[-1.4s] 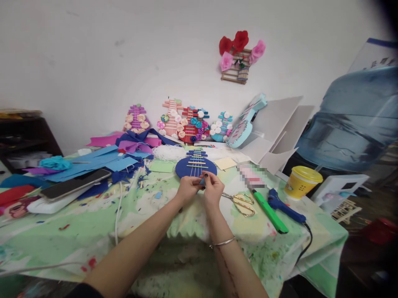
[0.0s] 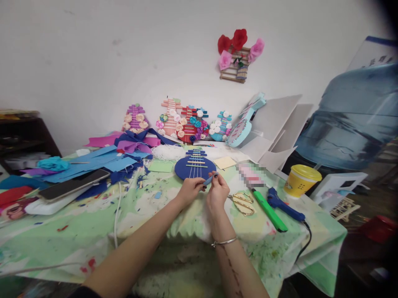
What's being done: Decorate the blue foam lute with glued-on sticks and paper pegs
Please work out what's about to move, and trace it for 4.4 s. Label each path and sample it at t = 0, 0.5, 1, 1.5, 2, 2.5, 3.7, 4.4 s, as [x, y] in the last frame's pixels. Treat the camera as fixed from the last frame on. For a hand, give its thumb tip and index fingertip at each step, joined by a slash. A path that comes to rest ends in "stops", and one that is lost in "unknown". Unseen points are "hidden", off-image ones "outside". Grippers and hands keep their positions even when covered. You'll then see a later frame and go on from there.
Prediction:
small light blue paper sheet: [208, 181] [203, 179] [204, 186] [203, 185] [200, 187] [198, 187] [199, 194] [203, 199]
left hand: [204, 186]/[209, 187] [206, 188]/[202, 183] [208, 194]/[203, 184] [203, 188]/[204, 186] [203, 181]/[201, 183] [204, 177]/[201, 186] [201, 179]/[199, 189] [198, 206]/[200, 210]
right hand: [215, 174]/[211, 171] [203, 182]/[200, 178] [205, 187]/[203, 189] [207, 184]/[211, 189] [203, 189]/[208, 194] [202, 187]/[204, 190] [211, 190]/[213, 184] [210, 205]/[205, 203]

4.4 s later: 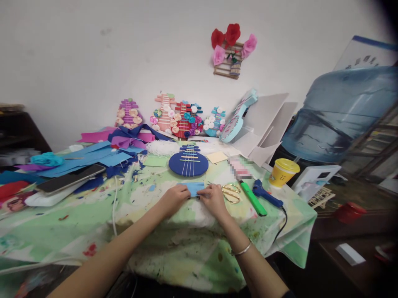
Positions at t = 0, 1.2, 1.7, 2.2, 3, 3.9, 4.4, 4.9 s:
left hand: [190, 196]/[191, 199] [181, 193]/[182, 197] [180, 196]/[182, 198] [183, 197]/[180, 199] [179, 195]/[176, 198] [180, 196]/[172, 195] [186, 196]/[188, 197] [186, 197]/[184, 199]

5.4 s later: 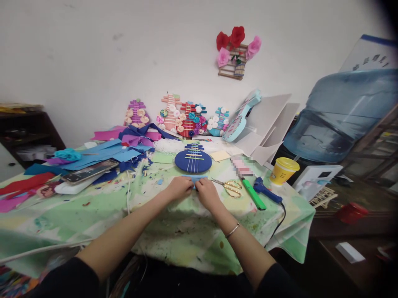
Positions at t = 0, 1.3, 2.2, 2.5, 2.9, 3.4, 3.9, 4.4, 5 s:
left hand: [190, 188]/[190, 190] [184, 188]/[180, 182] [189, 190]/[192, 191] unknown
right hand: [198, 187]/[197, 188] [201, 189]/[204, 181] [201, 188]/[202, 187] [201, 187]/[200, 188] [199, 187]/[199, 187] [199, 186]/[198, 185] [201, 187]/[199, 187] stops

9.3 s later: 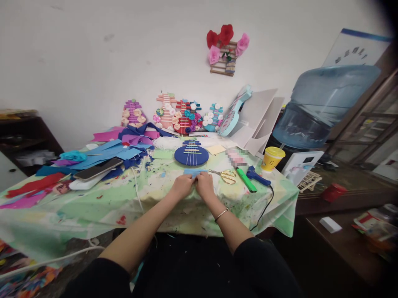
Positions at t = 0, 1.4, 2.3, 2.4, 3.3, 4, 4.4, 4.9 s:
left hand: [193, 182]/[194, 183] [189, 176]/[189, 178] [189, 176]/[186, 174] [189, 177]/[187, 175] [185, 179]/[186, 180] [185, 176]/[185, 178] [187, 176]/[185, 177] [188, 177]/[185, 175]
right hand: [197, 179]/[196, 182] [199, 176]/[197, 177] [199, 176]/[202, 174] [199, 176]/[201, 174] [205, 177]/[202, 178] [206, 176]/[204, 175] [203, 176]/[205, 171] [204, 175]/[206, 170]

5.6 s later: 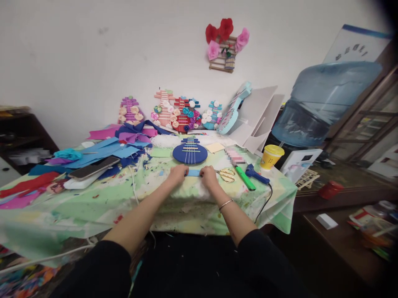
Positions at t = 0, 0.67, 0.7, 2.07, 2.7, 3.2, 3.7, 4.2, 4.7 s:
right hand: [204, 176]/[200, 176] [203, 175]/[201, 175] [203, 174]/[201, 175] [201, 175]/[199, 175] [201, 176]/[201, 173] [201, 176]/[206, 170] [201, 175]/[201, 176] [202, 176]/[200, 177] [202, 174]/[204, 173]

